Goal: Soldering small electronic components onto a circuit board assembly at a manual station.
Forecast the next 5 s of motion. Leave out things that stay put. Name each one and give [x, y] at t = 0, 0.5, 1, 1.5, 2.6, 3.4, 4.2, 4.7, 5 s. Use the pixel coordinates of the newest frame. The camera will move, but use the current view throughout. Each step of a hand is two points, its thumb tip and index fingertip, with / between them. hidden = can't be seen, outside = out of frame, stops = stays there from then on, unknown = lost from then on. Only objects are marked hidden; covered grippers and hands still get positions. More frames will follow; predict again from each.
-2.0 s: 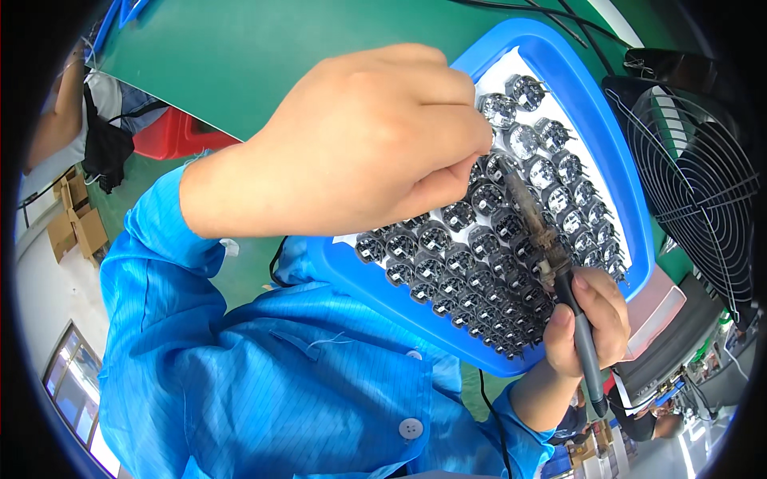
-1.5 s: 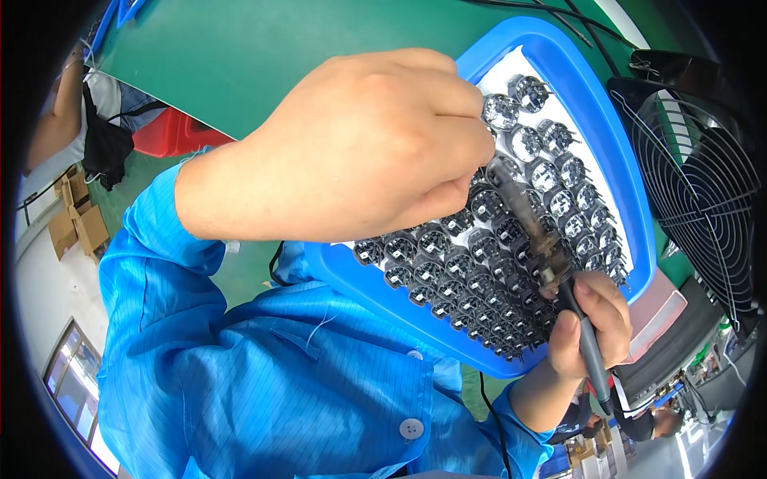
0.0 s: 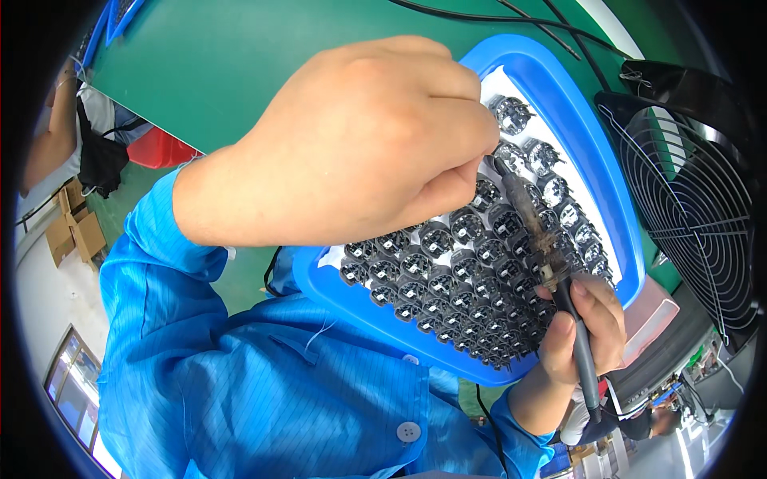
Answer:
soldering iron: [557, 278] [548, 309] [561, 320] [598, 269] [597, 266] [629, 367] [627, 406] [616, 315] [605, 283]
thin solder wire: hidden [470, 203] hidden hidden hidden hidden [698, 263] [599, 181] hidden
left hand: [446, 145]/[478, 145] [411, 182]/[448, 181] [430, 162]/[472, 156] [504, 118]/[543, 121] [521, 135]/[545, 132] [314, 321]/[296, 318] [683, 269]/[697, 235] [560, 152]/[584, 148] [540, 132]/[560, 129]
right hand: [550, 314]/[576, 284] [552, 363]/[571, 325] [560, 371]/[588, 325] [593, 310]/[612, 282] [597, 300]/[615, 267] [617, 396]/[630, 374] [614, 431]/[627, 410] [606, 340]/[626, 325] [597, 309]/[617, 295]

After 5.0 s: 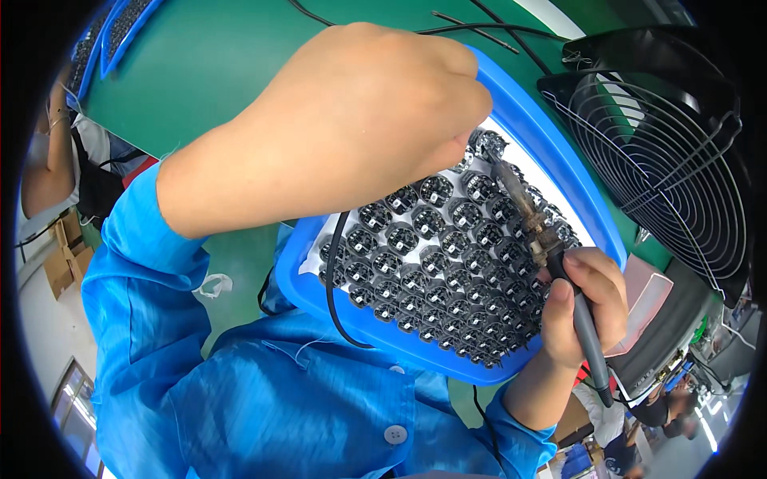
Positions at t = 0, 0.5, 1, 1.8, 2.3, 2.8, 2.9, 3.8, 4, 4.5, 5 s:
soldering iron: [552, 251] [561, 258] [562, 280] [568, 266] [564, 269] [538, 279] stops
left hand: [446, 123]/[460, 116] [446, 123]/[461, 113] [491, 157]/[508, 154] [474, 171]/[497, 161] [464, 173]/[492, 161] [427, 176]/[462, 175] [430, 174]/[465, 171] [424, 177]/[465, 168] [419, 174]/[462, 165] [410, 193]/[454, 179] [411, 187]/[451, 174]
right hand: [548, 278]/[568, 262] [554, 288]/[576, 272] [552, 306]/[573, 296] [565, 292]/[582, 278] [559, 293]/[578, 281] [537, 304]/[554, 292] [534, 301]/[551, 290] stops

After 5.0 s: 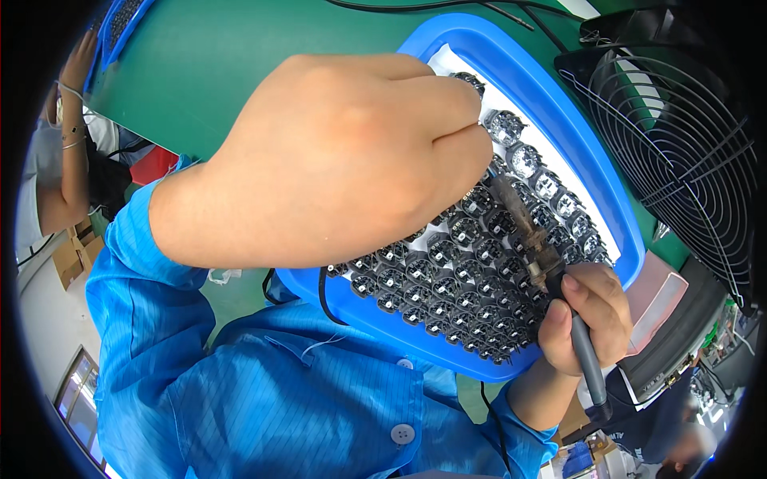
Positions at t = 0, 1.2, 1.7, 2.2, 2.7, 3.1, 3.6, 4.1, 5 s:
soldering iron: [551, 266] [568, 290] [573, 280] [585, 266] [581, 261] [587, 307] [527, 306] [526, 303] [537, 335]
thin solder wire: hidden [483, 176] [478, 174] [472, 171] [466, 171] [450, 177] [437, 217] [441, 223] hidden
left hand: [409, 158]/[453, 141] [430, 159]/[467, 158] [423, 159]/[458, 152] [416, 157]/[450, 145] [417, 152]/[448, 144] [384, 170]/[425, 158] [381, 200]/[414, 198] [384, 217]/[420, 215] [382, 226]/[408, 225]
right hand: [545, 298]/[564, 284] [563, 324]/[583, 306] [572, 309]/[590, 291] [589, 289]/[601, 265] [587, 284]/[597, 257] [595, 359]/[608, 322] [523, 335]/[542, 320] [524, 331]/[543, 312] [530, 382]/[554, 348]

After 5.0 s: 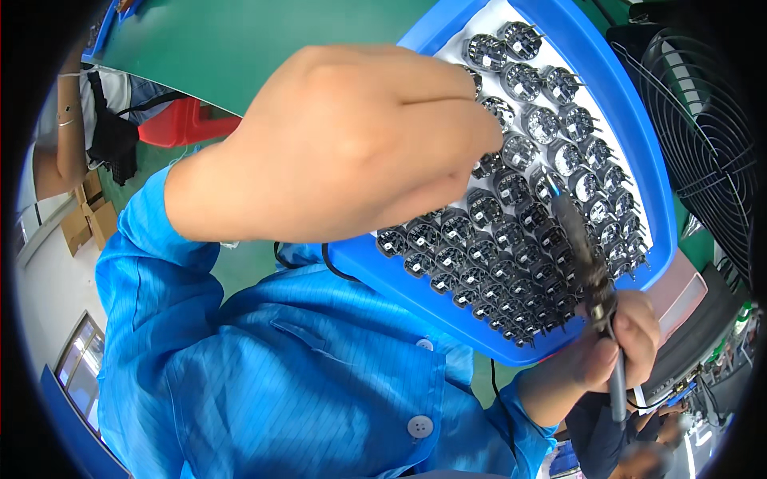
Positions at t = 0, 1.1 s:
soldering iron: [599, 299] [573, 273]
left hand: [438, 146]/[477, 140] [440, 130]/[481, 128]
right hand: [593, 354]/[614, 317] [569, 311]/[591, 292]

